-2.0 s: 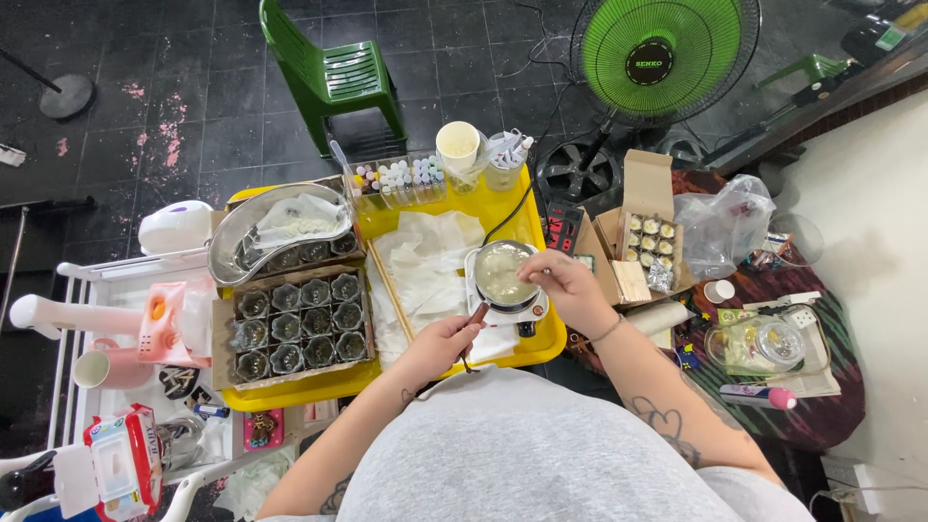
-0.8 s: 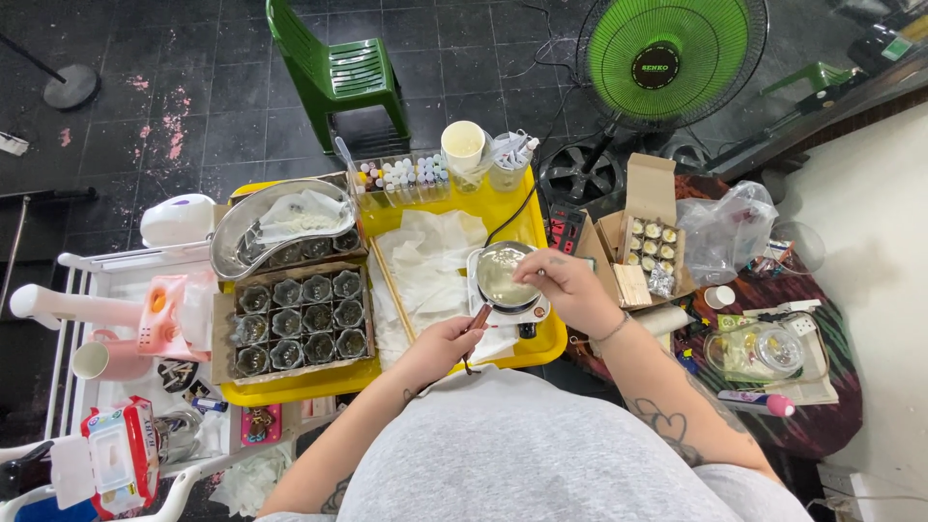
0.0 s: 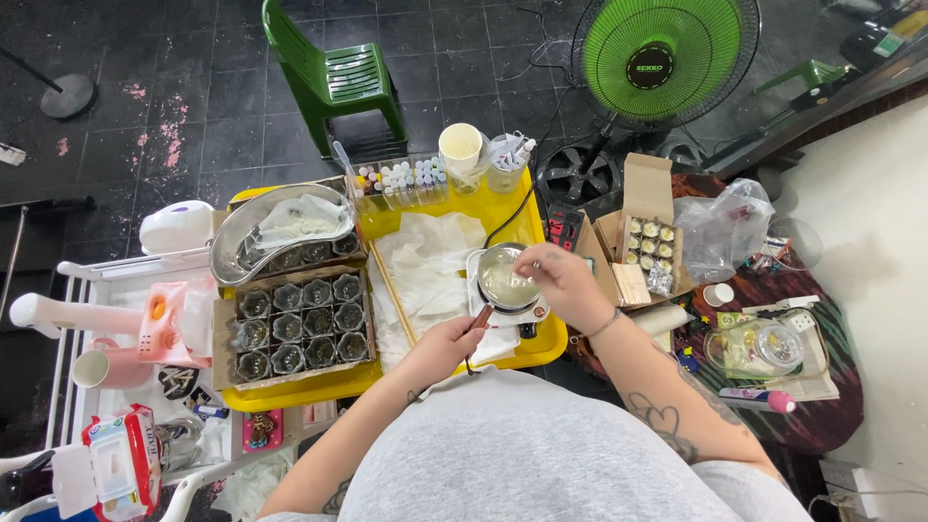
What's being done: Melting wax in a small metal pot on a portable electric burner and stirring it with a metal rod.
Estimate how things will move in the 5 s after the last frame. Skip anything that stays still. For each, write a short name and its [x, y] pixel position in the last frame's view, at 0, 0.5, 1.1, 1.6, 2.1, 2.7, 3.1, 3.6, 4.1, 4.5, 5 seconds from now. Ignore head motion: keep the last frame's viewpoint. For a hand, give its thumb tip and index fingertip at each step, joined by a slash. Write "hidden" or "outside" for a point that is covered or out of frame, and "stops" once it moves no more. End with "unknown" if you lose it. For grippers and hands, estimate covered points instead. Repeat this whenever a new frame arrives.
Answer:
thin metal stirring rod: [519, 267] [518, 276] [513, 277] [540, 271] [509, 264] [507, 266] [499, 269] [515, 272] [512, 269] [513, 277] [511, 278]
left hand: [481, 333]/[486, 336] [483, 333]/[488, 337] [483, 332]/[481, 344] [469, 329]/[479, 333] [466, 327]/[477, 330] stops
right hand: [526, 274]/[517, 268] [524, 278]/[517, 281] [516, 282]/[510, 281] [548, 273]/[543, 273] [512, 262]/[507, 260] [509, 270]/[506, 268] [501, 273]/[498, 272] [518, 278]/[515, 277] [515, 274]/[512, 275] [515, 278]/[511, 280] [514, 283]/[510, 284]

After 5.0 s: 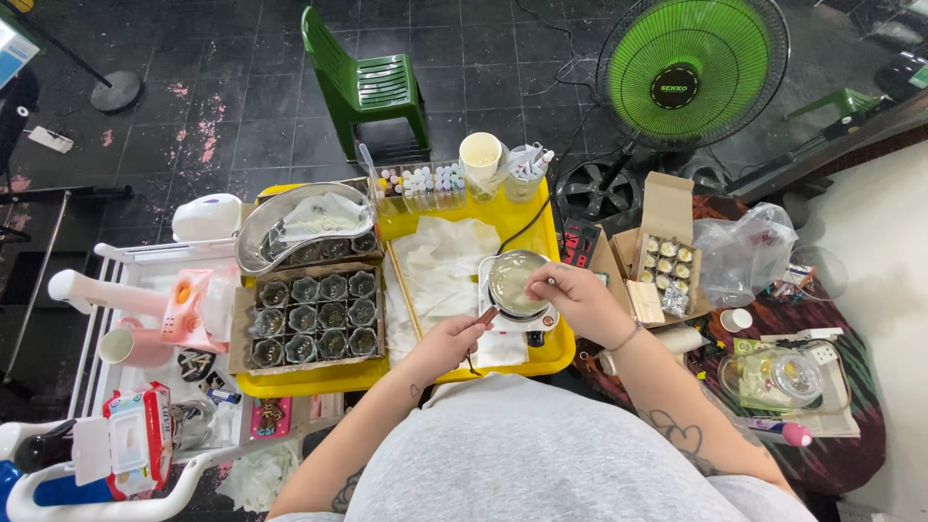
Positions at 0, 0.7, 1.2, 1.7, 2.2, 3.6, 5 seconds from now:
thin metal stirring rod: [534, 283] [531, 276] [528, 285] [530, 276] [525, 276] [555, 263] [564, 275]
right hand: [536, 287]/[532, 288] [534, 282]/[531, 281] [527, 290]/[523, 288] [534, 278]/[527, 279] [527, 279]/[519, 281] [567, 260]/[558, 264] [642, 250]/[636, 259]

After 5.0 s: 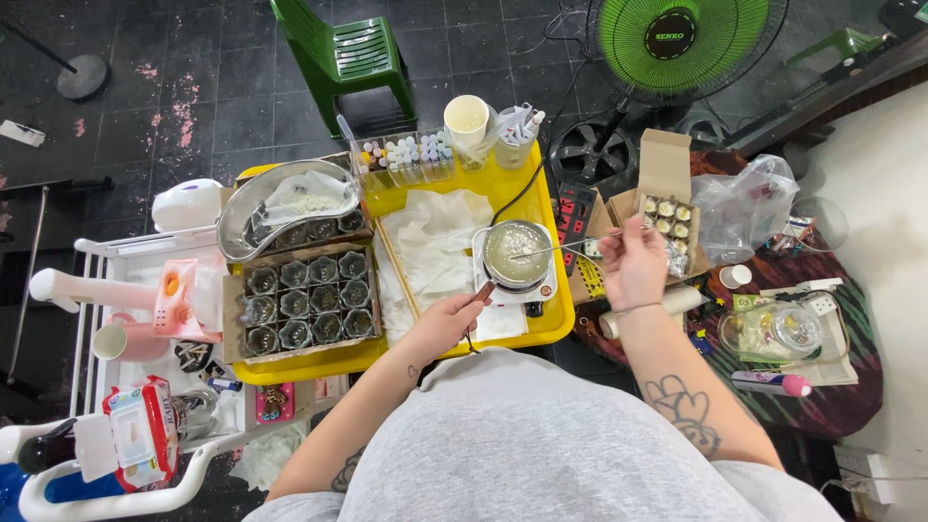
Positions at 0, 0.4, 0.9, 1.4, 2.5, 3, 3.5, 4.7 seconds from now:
right hand: [639, 218]/[632, 228] [661, 218]/[655, 228] [630, 224]/[626, 224] [615, 227]/[612, 216] [633, 221]/[634, 207] [638, 236]/[643, 232] [623, 230]/[625, 221] [609, 228]/[607, 224]

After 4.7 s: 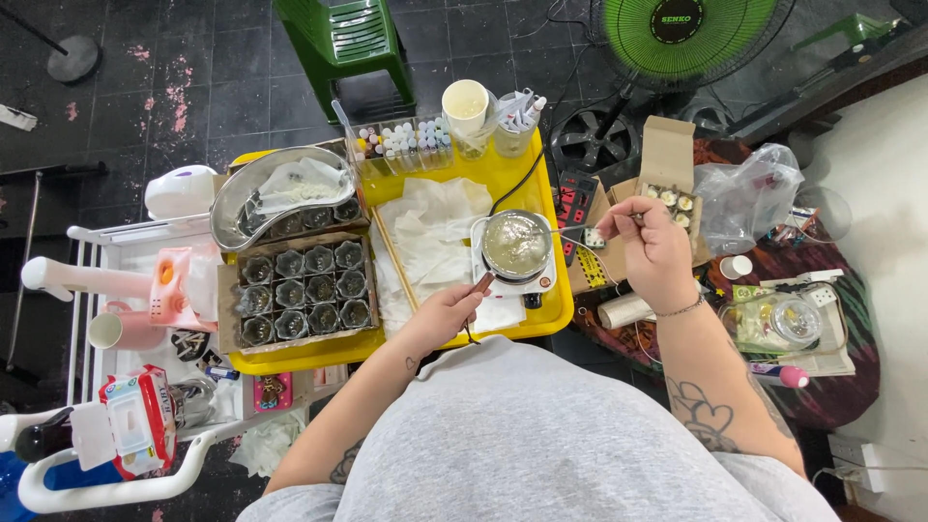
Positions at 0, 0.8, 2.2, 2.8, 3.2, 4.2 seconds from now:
thin metal stirring rod: [571, 228] [542, 246] [528, 243] [528, 246] [527, 247] [534, 241]
right hand: [618, 218]/[617, 214] [554, 251]/[549, 242] [533, 247]/[523, 246] [532, 248]/[523, 247] [534, 250]/[525, 244] [541, 247]/[532, 236]

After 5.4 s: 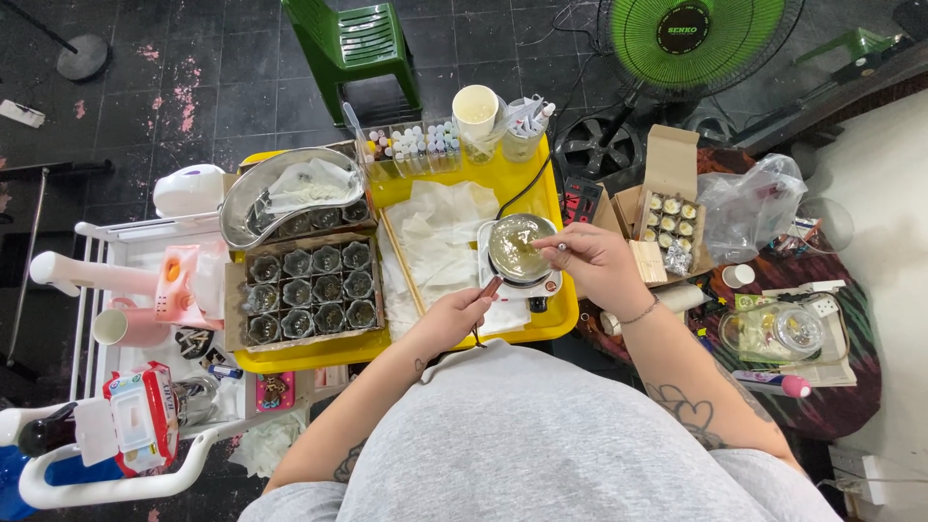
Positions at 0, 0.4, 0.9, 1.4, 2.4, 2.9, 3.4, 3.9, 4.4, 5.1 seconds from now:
thin metal stirring rod: [541, 248] [544, 247] [543, 243] [539, 242] [540, 246] [539, 247] [540, 244] [540, 245] [547, 234] [574, 231]
right hand: [546, 255]/[537, 244] [549, 253]/[541, 241] [546, 248]/[538, 235] [543, 248]/[535, 235] [542, 250]/[534, 238] [540, 252]/[530, 240] [540, 250]/[533, 238] [541, 248]/[533, 236] [554, 236]/[544, 231] [606, 208]/[593, 217]

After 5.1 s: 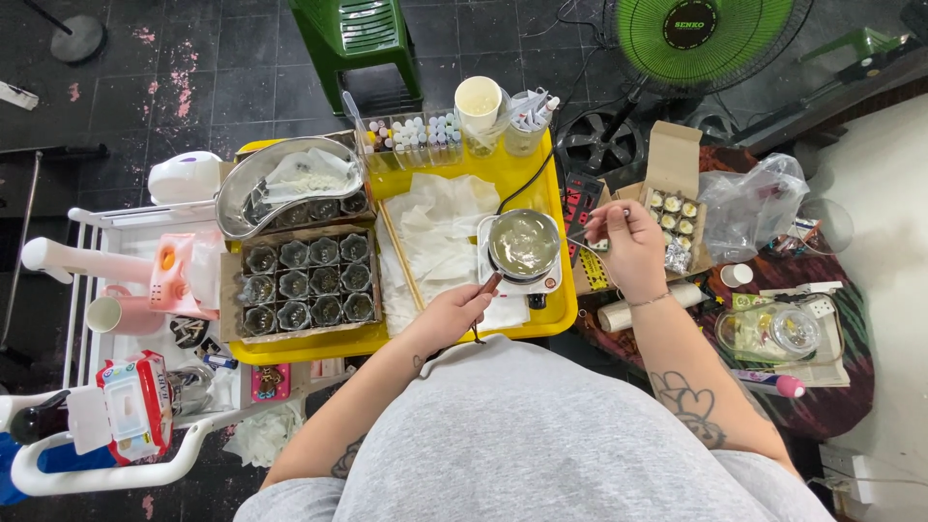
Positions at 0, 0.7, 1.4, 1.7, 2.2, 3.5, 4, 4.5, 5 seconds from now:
thin metal stirring rod: [577, 232] [572, 249] [559, 246] [549, 233] [553, 241] [585, 227] [585, 240] [582, 220] [576, 238]
right hand: [610, 210]/[596, 218] [609, 217]/[597, 225] [573, 241]/[564, 244] [559, 234]/[554, 231] [562, 240]/[554, 242] [649, 216]/[636, 215] [651, 221]/[638, 221] [650, 207]/[635, 207] [640, 217]/[627, 217]

